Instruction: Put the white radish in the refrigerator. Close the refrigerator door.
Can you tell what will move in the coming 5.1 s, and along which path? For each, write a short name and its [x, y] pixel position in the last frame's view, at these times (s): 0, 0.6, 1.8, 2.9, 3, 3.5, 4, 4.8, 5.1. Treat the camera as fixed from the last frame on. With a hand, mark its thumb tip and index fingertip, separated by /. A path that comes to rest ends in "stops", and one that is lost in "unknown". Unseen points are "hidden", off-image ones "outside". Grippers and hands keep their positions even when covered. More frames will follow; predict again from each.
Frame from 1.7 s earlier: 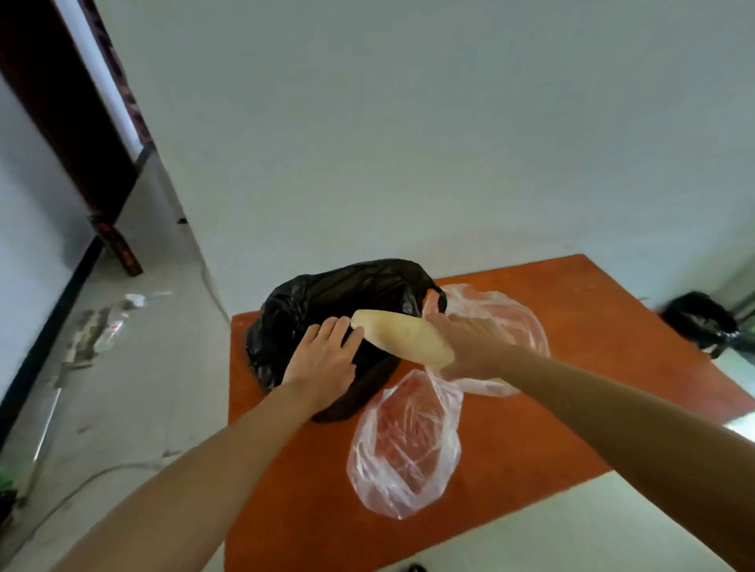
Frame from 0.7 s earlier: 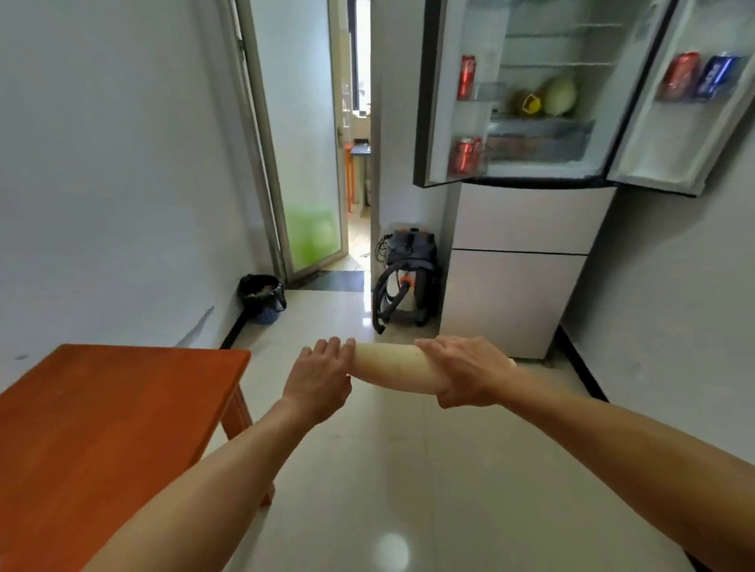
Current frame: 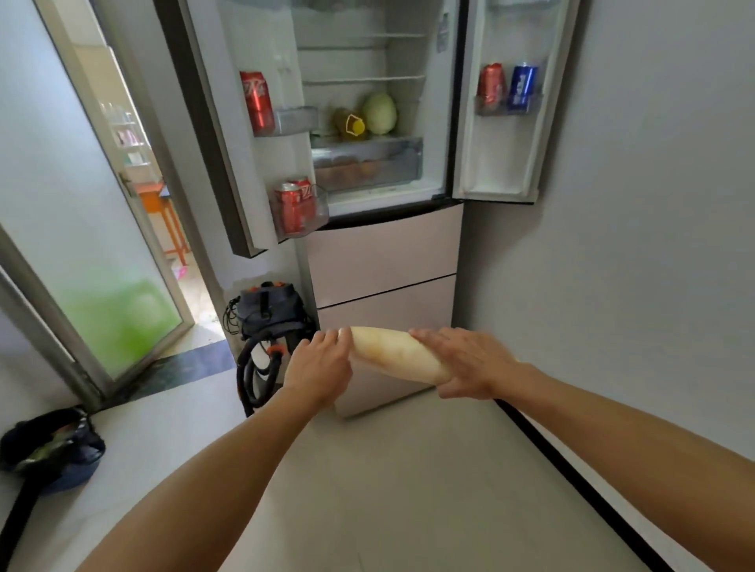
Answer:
white radish: [410, 356] [421, 203] [397, 66] [379, 71] [380, 70] [388, 68] stops
left refrigerator door with torn white paper: [245, 124] [245, 124] [245, 124] [245, 124] [245, 124] [245, 124] [245, 124] [260, 113] [298, 110]
left hand: [349, 358]/[347, 330] [375, 200]/[372, 193] [358, 84]/[351, 75] [350, 93]/[342, 77] [351, 101]/[347, 79] [362, 157]/[358, 156] [333, 210]/[329, 207] [259, 162]/[233, 142] [300, 161]/[272, 128]
right hand: [434, 385]/[410, 325] [436, 214]/[427, 174] [386, 69]/[394, 57] [374, 57]/[384, 60] [380, 55]/[390, 56] [399, 121]/[400, 123] [357, 182]/[354, 185] [322, 197]/[328, 203] [355, 188]/[358, 186]

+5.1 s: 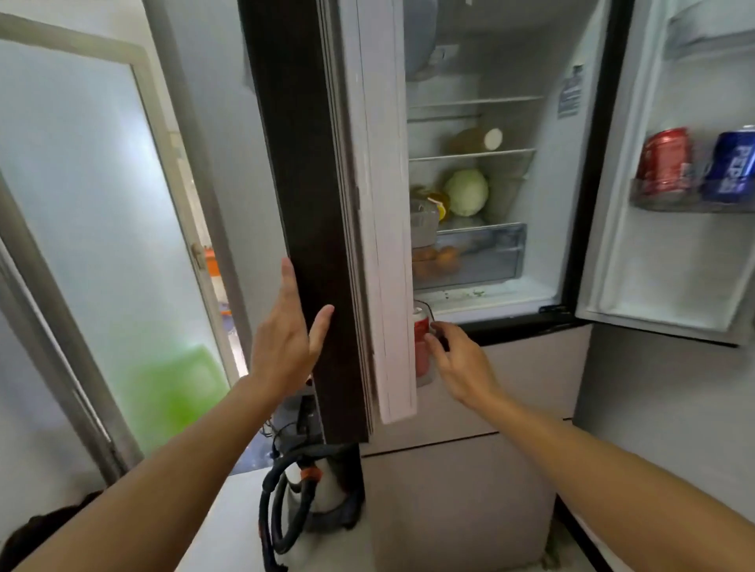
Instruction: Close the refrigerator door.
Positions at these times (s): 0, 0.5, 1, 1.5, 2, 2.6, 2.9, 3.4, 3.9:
left refrigerator door with torn white paper: [344, 212] [405, 206] [394, 192] [396, 193] [396, 200] [434, 205] stops
right refrigerator door with Pepsi can shelf: [678, 177] [678, 177] [678, 177] [678, 177] [678, 177] [678, 177] [678, 177] outside outside
left hand: [330, 306]/[285, 255] [440, 263]/[432, 223] [454, 254]/[455, 221] [449, 251]/[453, 220] [448, 244]/[454, 218] [491, 267]/[488, 259] [620, 292]/[617, 288] outside/[748, 241] [732, 253]/[717, 250]
right hand: [425, 335]/[429, 324] [483, 315]/[485, 305] [476, 304]/[478, 291] [474, 297]/[489, 268] [459, 293]/[482, 264] [553, 294]/[558, 284] [728, 285]/[726, 289] outside/[753, 290] outside/[735, 291]

